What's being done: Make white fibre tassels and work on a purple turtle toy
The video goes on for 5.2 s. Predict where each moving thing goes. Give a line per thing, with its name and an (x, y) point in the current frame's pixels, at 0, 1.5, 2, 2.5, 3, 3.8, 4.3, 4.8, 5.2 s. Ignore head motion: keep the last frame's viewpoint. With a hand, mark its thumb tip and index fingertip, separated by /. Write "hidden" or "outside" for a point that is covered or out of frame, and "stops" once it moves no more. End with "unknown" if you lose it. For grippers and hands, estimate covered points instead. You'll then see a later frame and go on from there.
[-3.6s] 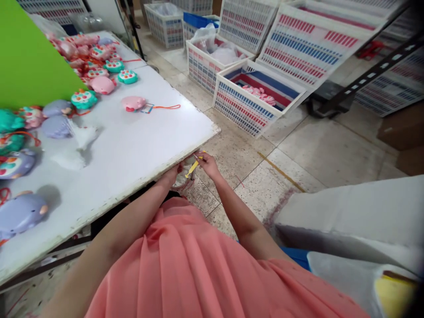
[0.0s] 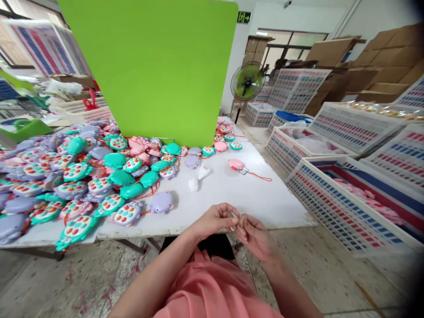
white fibre bundle: (198, 178) (213, 181) (208, 177) (205, 179) (208, 177) (218, 168) (230, 167) (229, 167) (226, 168)
left hand: (239, 220)/(239, 216) (212, 181)/(210, 182) (211, 182)/(211, 182) (227, 192)/(227, 197) (205, 191)/(205, 181) (217, 192)/(219, 190) (215, 196)/(215, 196) (220, 187)/(218, 191) (212, 183)/(206, 190)
right hand: (244, 221)/(244, 229) (210, 179)/(209, 180) (225, 187)/(220, 184) (230, 196)/(225, 194) (225, 199)/(221, 199) (215, 183)/(214, 181) (231, 176)/(227, 178) (227, 178)/(225, 184) (225, 180)/(223, 183)

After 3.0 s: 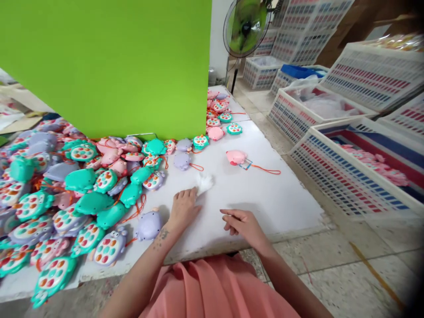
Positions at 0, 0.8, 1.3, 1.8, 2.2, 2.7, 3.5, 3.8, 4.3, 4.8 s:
white fibre bundle: (201, 188) (210, 190) (227, 187) (227, 186) (222, 193) (203, 204) (196, 200) (194, 200) (183, 215) (169, 232)
purple turtle toy: (148, 225) (148, 225) (148, 225) (148, 225) (148, 225) (148, 225) (148, 225) (148, 225) (148, 225) (159, 223)
left hand: (200, 203)/(199, 189) (213, 214)/(216, 209) (211, 217)/(211, 216) (216, 211)/(214, 214) (206, 205)/(199, 214) (199, 202)/(198, 202) (202, 202)/(204, 210) (204, 206)/(206, 216) (219, 236)/(220, 217) (168, 232)/(163, 210)
right hand: (224, 217)/(220, 211) (209, 205)/(208, 197) (230, 189)/(225, 190) (225, 190)/(223, 196) (223, 195)/(220, 197) (214, 209)/(212, 202) (223, 198)/(221, 200) (231, 190)/(233, 192) (198, 200)/(198, 201) (189, 205)/(191, 205)

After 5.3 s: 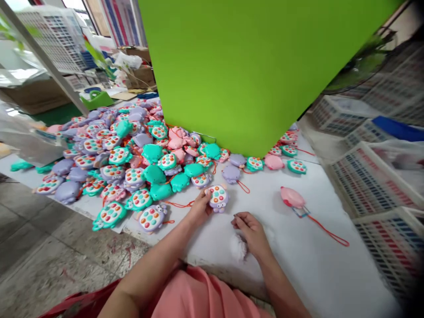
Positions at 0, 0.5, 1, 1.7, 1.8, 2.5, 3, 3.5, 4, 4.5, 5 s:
purple turtle toy: (218, 198) (229, 195) (232, 202) (233, 197) (233, 196) (229, 200) (229, 200) (233, 196) (238, 207) (232, 201) (223, 204)
left hand: (213, 190)/(215, 188) (230, 190)/(228, 184) (227, 188)/(230, 188) (237, 206)/(227, 180) (237, 207)/(227, 180) (220, 185)/(220, 194) (220, 185)/(220, 193) (234, 198)/(229, 184) (238, 208)/(238, 199) (235, 201)/(233, 194) (217, 199)/(227, 197)
right hand: (236, 218)/(235, 218) (237, 199)/(237, 199) (241, 203)/(240, 202) (242, 202)/(242, 201) (242, 202)/(241, 202) (237, 204)/(237, 205) (236, 205)/(236, 205) (248, 199)/(247, 197) (251, 198)/(252, 198) (263, 196)/(266, 196) (272, 196)/(273, 195)

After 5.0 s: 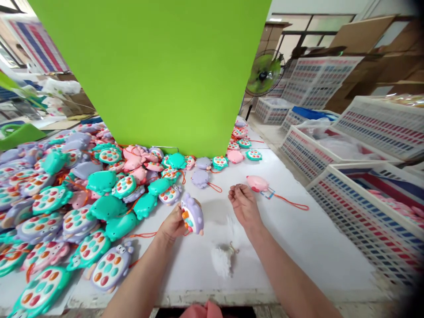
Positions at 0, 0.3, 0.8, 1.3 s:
purple turtle toy: (191, 215) (207, 215) (205, 210) (211, 217)
left hand: (183, 211)/(195, 205) (199, 215)/(210, 200) (204, 207)/(205, 199) (211, 220)/(214, 210)
right hand: (236, 188)/(238, 187) (218, 200)/(218, 199) (225, 197)/(225, 194) (213, 202)/(214, 200)

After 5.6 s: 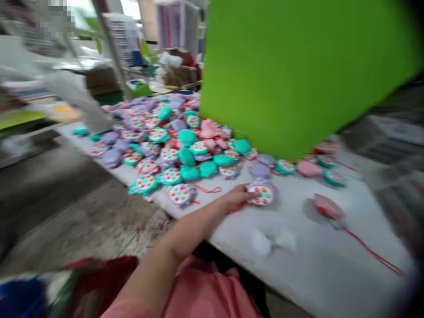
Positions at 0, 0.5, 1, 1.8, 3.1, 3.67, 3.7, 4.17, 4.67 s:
white fibre bundle: (273, 241) (273, 241) (312, 244) (357, 252) stops
purple turtle toy: (261, 193) (267, 198) (267, 195) (272, 206) (262, 189) (265, 193) stops
left hand: (265, 196)/(265, 191) (269, 195)/(268, 193) (267, 190)/(268, 190) (272, 198)/(278, 198) (263, 186)/(261, 182) (268, 195)/(264, 184) (268, 194)/(264, 184) (266, 190)/(264, 184) (269, 198)/(257, 176)

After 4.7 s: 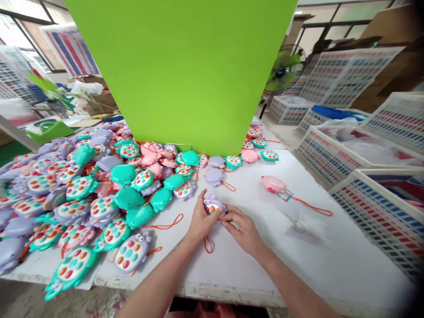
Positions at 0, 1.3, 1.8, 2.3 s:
purple turtle toy: (214, 207) (217, 217) (224, 218) (227, 211)
left hand: (221, 209)/(207, 189) (212, 201)/(217, 205) (213, 207)/(213, 195) (215, 208)/(216, 199)

